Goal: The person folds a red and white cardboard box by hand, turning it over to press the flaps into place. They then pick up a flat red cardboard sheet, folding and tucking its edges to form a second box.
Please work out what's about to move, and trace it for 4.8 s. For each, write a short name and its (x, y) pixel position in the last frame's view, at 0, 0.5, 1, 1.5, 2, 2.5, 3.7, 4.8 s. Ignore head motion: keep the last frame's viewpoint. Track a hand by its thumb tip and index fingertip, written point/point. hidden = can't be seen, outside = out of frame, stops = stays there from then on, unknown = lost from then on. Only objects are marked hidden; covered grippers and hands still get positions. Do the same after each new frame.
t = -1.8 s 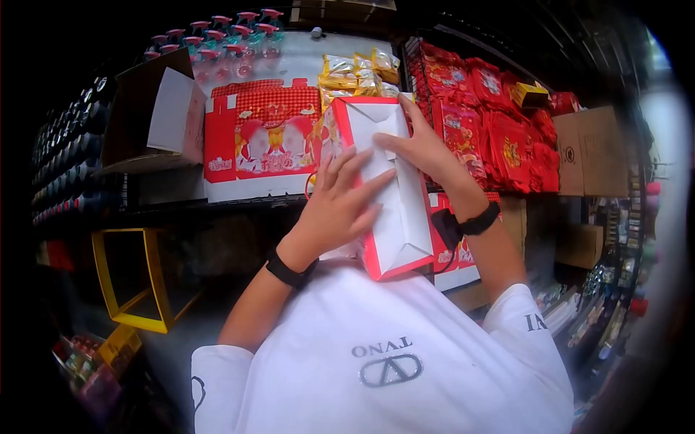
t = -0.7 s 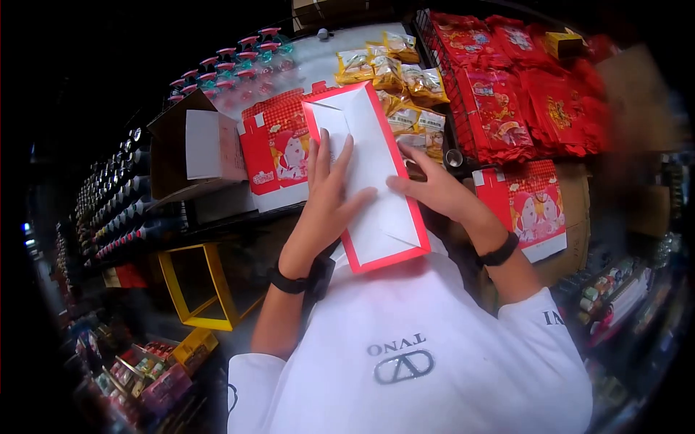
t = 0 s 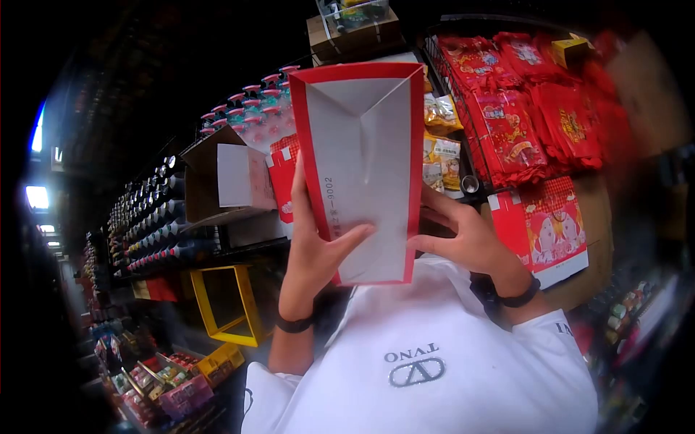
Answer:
red and white cardboard gift box: (361, 171) (356, 126) (309, 119) (337, 106) (314, 146) (329, 150) (355, 181) (344, 199)
left hand: (374, 231)/(311, 157) (338, 218)/(297, 201) (343, 230)/(346, 238) (288, 196)/(250, 172) (273, 179)/(215, 155) (273, 189)/(255, 170) (318, 219)/(287, 196) (289, 227)/(274, 229)
right hand: (411, 246)/(411, 179) (423, 184)/(386, 176) (384, 246)/(426, 143) (436, 187)/(437, 136) (450, 156)/(396, 156) (446, 165)/(411, 163) (419, 209)/(425, 183) (434, 174)/(442, 177)

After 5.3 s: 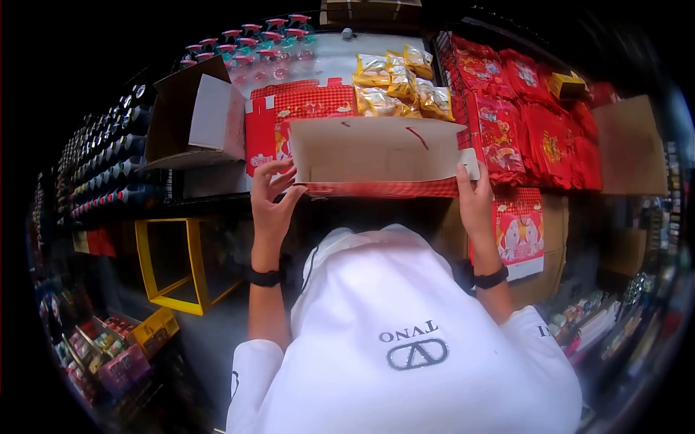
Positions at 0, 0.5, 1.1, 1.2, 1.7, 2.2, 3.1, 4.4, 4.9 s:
red and white cardboard gift box: (380, 158) (374, 172) (385, 177) (382, 179) (377, 186) (381, 182) (374, 183) (382, 185) (376, 193)
left hand: (304, 184)/(282, 164) (310, 191)/(280, 147) (310, 205)/(288, 151) (312, 210)/(289, 153) (308, 178)/(287, 138) (295, 185)/(314, 149) (326, 173)/(314, 156) (318, 179)/(312, 146) (306, 164)/(316, 140)
right hand: (464, 165)/(466, 162) (465, 179)/(464, 160) (454, 152)/(458, 141) (454, 158)/(456, 141) (445, 191)/(444, 159) (457, 172)/(457, 144) (447, 177)/(453, 154) (441, 145)/(434, 141) (417, 187)/(421, 156)

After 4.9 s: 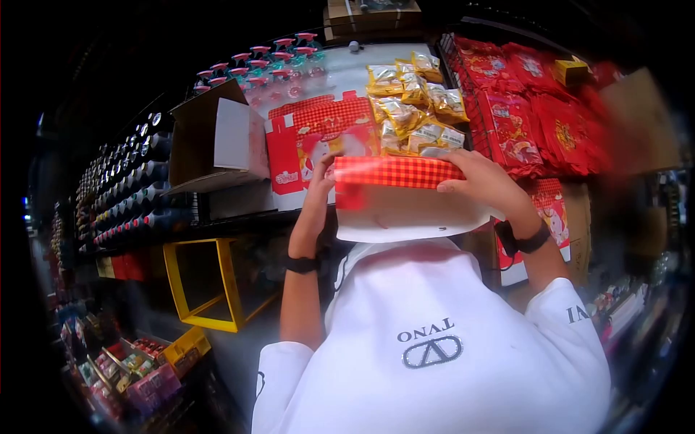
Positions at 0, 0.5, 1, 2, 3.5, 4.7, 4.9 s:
red and white cardboard gift box: (406, 196) (413, 197) (417, 189) (435, 185) (405, 172) (407, 168) (414, 164)
left hand: (337, 175)/(343, 152) (346, 164)/(348, 157) (339, 150)/(341, 140) (368, 219)/(378, 178) (383, 205)/(391, 176) (398, 199)/(406, 176) (391, 201)/(389, 167)
right hand: (444, 187)/(444, 157) (515, 139)/(506, 129) (490, 190)/(483, 164) (496, 175)/(483, 160) (420, 203)/(422, 196) (416, 204)/(414, 169) (430, 203)/(433, 169)

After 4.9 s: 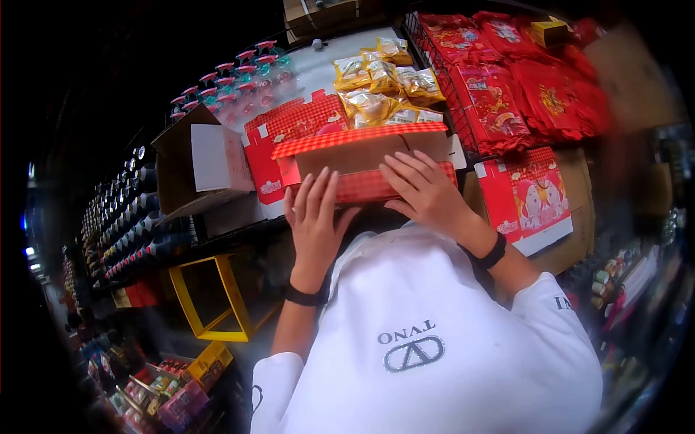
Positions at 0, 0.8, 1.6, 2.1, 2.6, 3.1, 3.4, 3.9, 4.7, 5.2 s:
red and white cardboard gift box: (365, 165) (373, 160) (378, 160) (381, 163) (374, 166) (383, 165) (386, 168) (389, 164) (398, 159) (390, 154)
left hand: (350, 206)/(338, 174) (319, 180)/(266, 154) (392, 173)/(385, 142) (390, 176)/(388, 146) (391, 177)/(388, 146) (390, 177)/(392, 146) (399, 173)/(401, 146) (436, 169)/(436, 125) (422, 166)/(421, 147) (432, 172)/(425, 147)
right hand: (390, 202)/(385, 167) (453, 151)/(448, 133) (431, 167)/(447, 139) (432, 168)/(452, 136) (437, 164)/(451, 138) (477, 150)/(460, 155) (477, 150)/(458, 152) (475, 150)/(455, 146) (471, 148)/(453, 141) (450, 162)/(452, 149)

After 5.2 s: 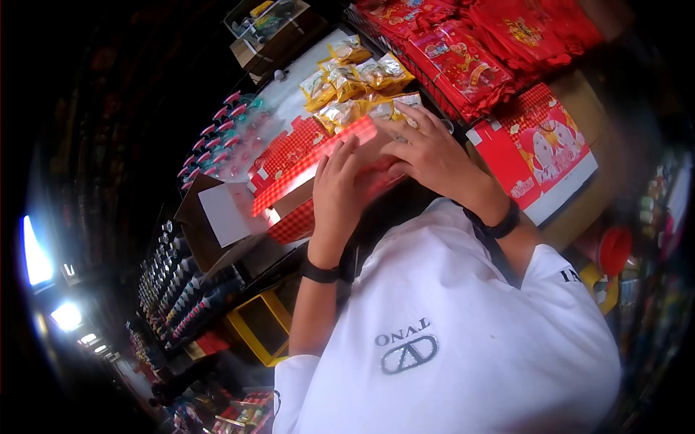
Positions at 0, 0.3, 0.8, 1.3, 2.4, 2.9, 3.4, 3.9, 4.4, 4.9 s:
red and white cardboard gift box: (331, 181) (333, 178) (330, 188) (327, 198) (331, 197) (338, 182) (340, 185) (341, 185) (339, 186) (341, 191)
left hand: (382, 179)/(365, 158) (345, 198)/(317, 128) (332, 198)/(318, 153) (329, 201)/(318, 166) (372, 165)/(365, 148) (370, 158)/(372, 143) (392, 160)/(381, 138) (391, 159)/(385, 146) stops
right hand: (395, 163)/(391, 149) (400, 158)/(397, 159) (381, 156)/(381, 153) (387, 169)/(376, 156) (386, 149)/(378, 140) (395, 149)/(398, 100) (398, 149)/(398, 110) (401, 158)/(408, 115) (414, 144)/(422, 116) (411, 145)/(410, 125)

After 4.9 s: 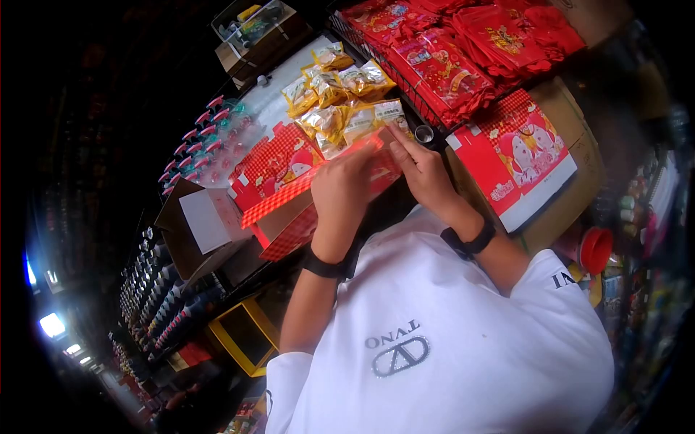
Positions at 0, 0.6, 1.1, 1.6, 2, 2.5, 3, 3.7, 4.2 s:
red and white cardboard gift box: (325, 192) (319, 184) (315, 181) (311, 181) (317, 182) (320, 181) stops
left hand: (373, 162)/(372, 148) (379, 171)/(364, 133) (334, 178)/(303, 139) (325, 169)/(317, 150) (329, 172)/(325, 153) (330, 174)/(327, 150) (335, 182)/(330, 158) (370, 162)/(350, 132) (358, 160)/(344, 133)
right hand: (394, 146)/(393, 127) (404, 139)/(395, 127) (393, 146)/(385, 134) (380, 138)/(371, 131) (365, 151)/(376, 118) (373, 152)/(379, 120) (366, 163)/(379, 127) (372, 167)/(378, 129) (366, 166)/(374, 129)

